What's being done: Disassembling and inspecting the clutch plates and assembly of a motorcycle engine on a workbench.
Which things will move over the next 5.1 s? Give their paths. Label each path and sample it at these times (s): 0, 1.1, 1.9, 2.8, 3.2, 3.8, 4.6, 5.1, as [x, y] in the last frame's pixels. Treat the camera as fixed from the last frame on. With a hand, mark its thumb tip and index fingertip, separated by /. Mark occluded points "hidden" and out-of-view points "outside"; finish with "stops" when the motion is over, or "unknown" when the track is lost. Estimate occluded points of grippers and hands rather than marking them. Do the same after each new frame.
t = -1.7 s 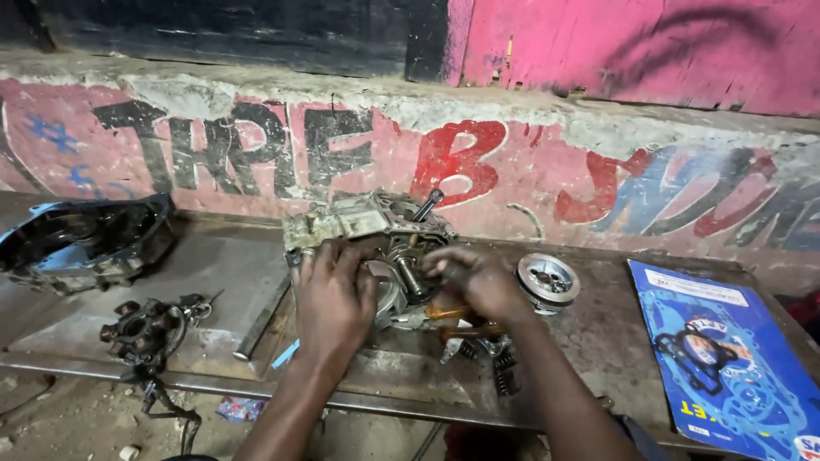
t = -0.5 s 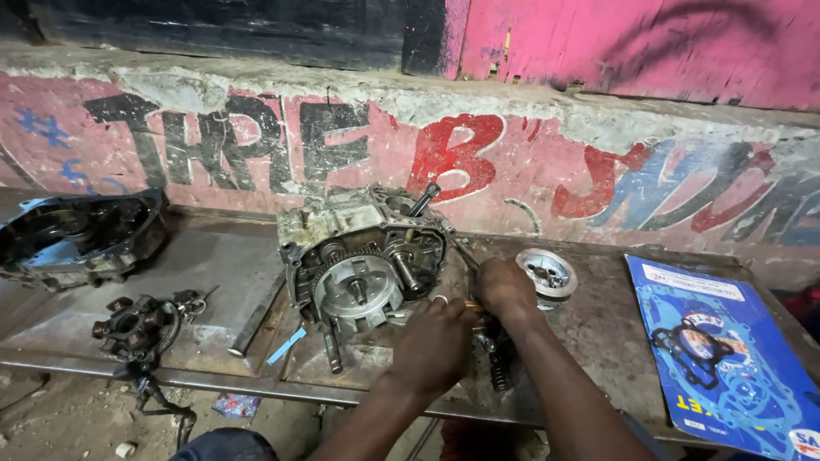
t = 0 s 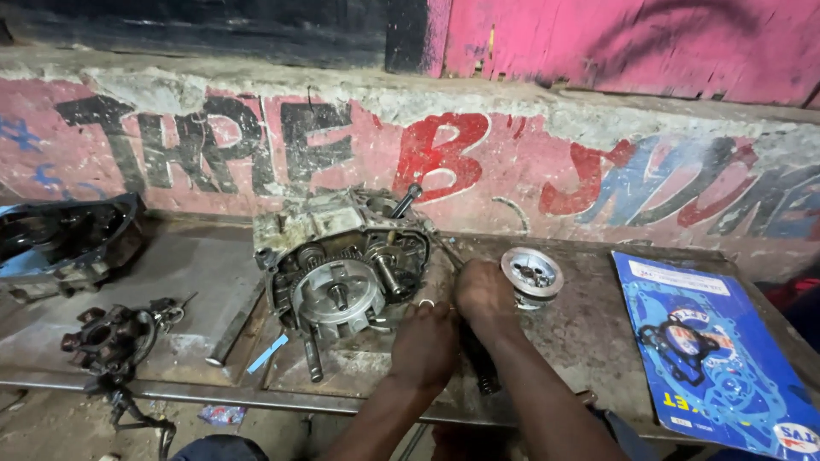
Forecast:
small steel drive gear: hidden hidden [484, 270] [465, 254] [415, 266] [405, 267] [430, 265] [417, 270]
left hand: [446, 334]/[453, 328] [436, 333]/[436, 320] [461, 301]/[461, 304] [441, 322]/[458, 291] [378, 252]/[391, 244] [371, 261]/[390, 258] [360, 243]/[377, 237] [362, 244]/[377, 239]
right hand: [476, 288]/[468, 288] [465, 282]/[462, 295] [467, 261]/[476, 261] [471, 243]/[473, 236] [426, 261]/[416, 246] [397, 289]/[407, 249] [444, 247]/[443, 255] [431, 250]/[424, 252]

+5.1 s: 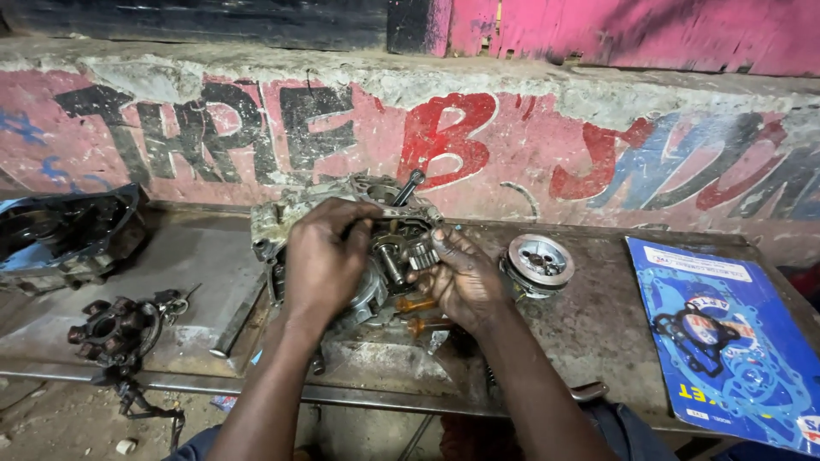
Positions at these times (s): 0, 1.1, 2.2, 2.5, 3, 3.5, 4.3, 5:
small steel drive gear: [422, 255] [423, 249] [411, 272] [408, 278] [402, 271] [399, 274] [395, 281] [397, 283]
left hand: [363, 229]/[379, 224] [399, 252]/[409, 244] [372, 234]/[381, 228] [372, 234]/[384, 227] [369, 235]/[381, 230] [366, 243]/[376, 235] stops
right hand: [435, 234]/[428, 237] [438, 230]/[432, 230] [404, 275]/[422, 268] [390, 268]/[410, 270] [417, 301]/[399, 270] [419, 302]/[406, 273] [393, 294]/[397, 268] [400, 302]/[401, 289]

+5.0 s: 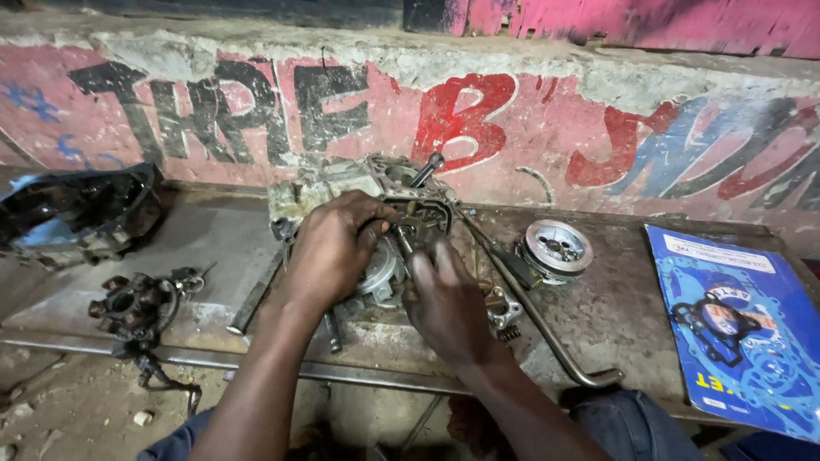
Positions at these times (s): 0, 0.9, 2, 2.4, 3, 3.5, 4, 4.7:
round silver clutch basket: [378, 266] [378, 266] [378, 266] [376, 268] [380, 282] [372, 290] [419, 338] [405, 346]
small steel drive gear: [414, 268] [421, 273] [418, 266] [421, 269] [445, 259] [473, 235] [472, 230] [451, 260]
left hand: [383, 229]/[394, 224] [380, 229]/[393, 223] [357, 239]/[379, 234] [351, 262]/[365, 237] [357, 276]/[370, 259] [351, 291]/[359, 250] [403, 334]/[416, 311] [404, 292]/[392, 341]
right hand: [416, 286]/[418, 273] [400, 282]/[415, 259] [402, 282]/[412, 253] [403, 285]/[414, 258] [434, 272]/[445, 252] [463, 247]/[471, 235] [465, 240]/[477, 230] [434, 264]/[447, 254]

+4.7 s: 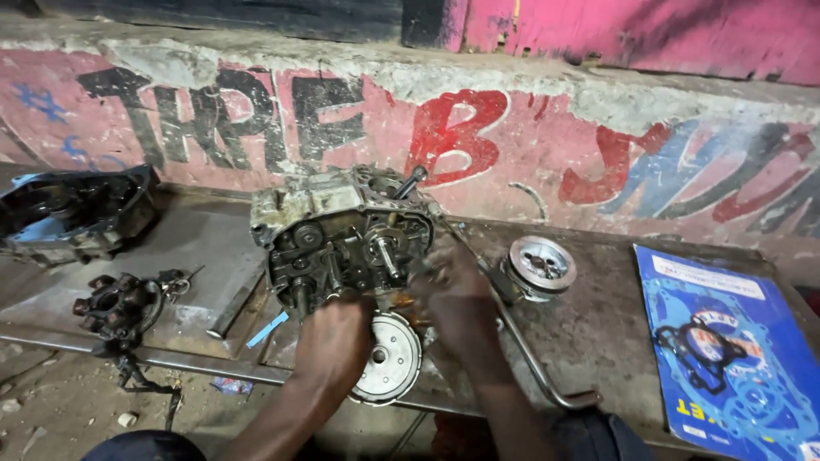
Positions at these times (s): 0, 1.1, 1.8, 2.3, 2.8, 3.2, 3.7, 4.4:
small steel drive gear: [429, 273] [396, 274] [408, 275] stops
left hand: [382, 303]/[370, 352] [359, 302]/[361, 289] [391, 288]/[399, 259] [387, 280]/[394, 253] [378, 276]/[383, 254] stops
right hand: [412, 276]/[426, 267] [380, 277]/[396, 252] [408, 276]/[396, 257] [407, 266]/[401, 259] [416, 276]/[401, 254] [408, 271]/[398, 258] stops

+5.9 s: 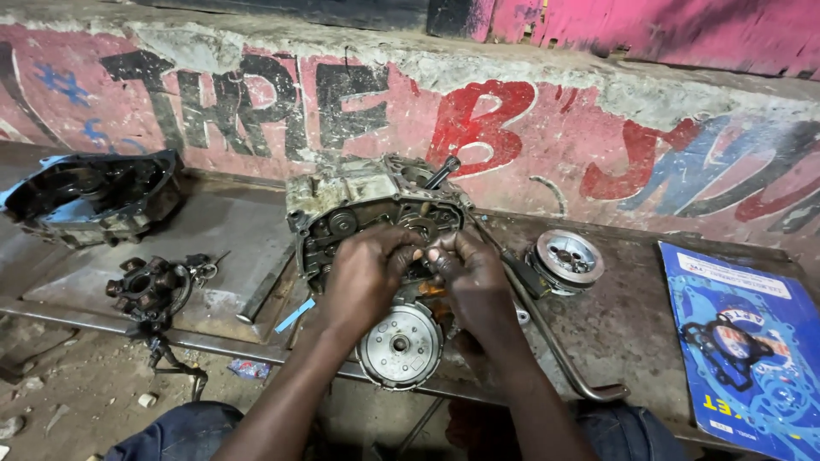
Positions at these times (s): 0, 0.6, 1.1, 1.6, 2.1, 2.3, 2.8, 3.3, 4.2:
left hand: [410, 258]/[421, 250] [410, 254]/[418, 253] [411, 259]/[419, 258] [413, 256]/[423, 250] [415, 267]/[415, 266] [407, 261]/[408, 261] [407, 259]/[406, 258] [413, 266]/[430, 248] [403, 261]/[412, 244]
right hand: [432, 256]/[425, 259] [442, 252]/[429, 257] [431, 254]/[424, 248] [447, 246]/[433, 245] [441, 248]/[435, 250] [441, 250]/[437, 254] [432, 256]/[437, 257] stops

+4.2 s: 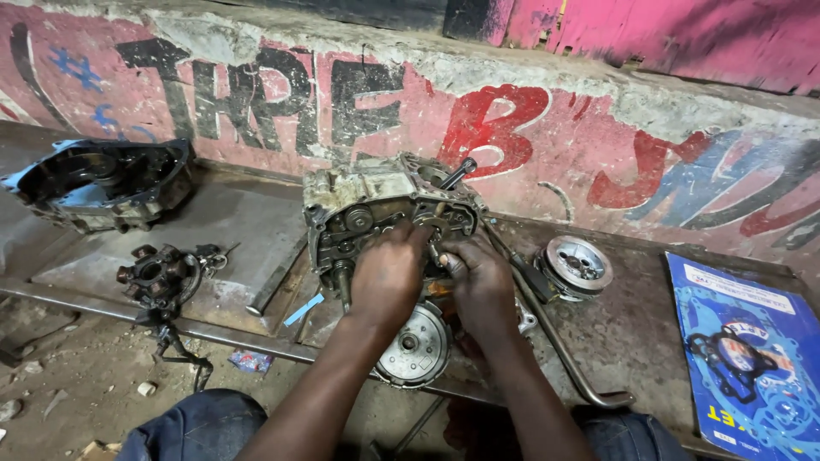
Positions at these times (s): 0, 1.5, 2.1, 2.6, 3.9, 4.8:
small steel drive gear: hidden hidden hidden [454, 250] [445, 249] [435, 245]
left hand: [415, 258]/[425, 241] [429, 251]/[426, 246] [429, 251]/[430, 241] [429, 253]/[431, 246] [427, 256]/[428, 250] [416, 232]/[430, 220]
right hand: [445, 257]/[441, 247] [447, 245]/[458, 245] [445, 246]/[444, 240] [450, 248]/[445, 245] [464, 238]/[456, 228] [460, 257]/[447, 253]

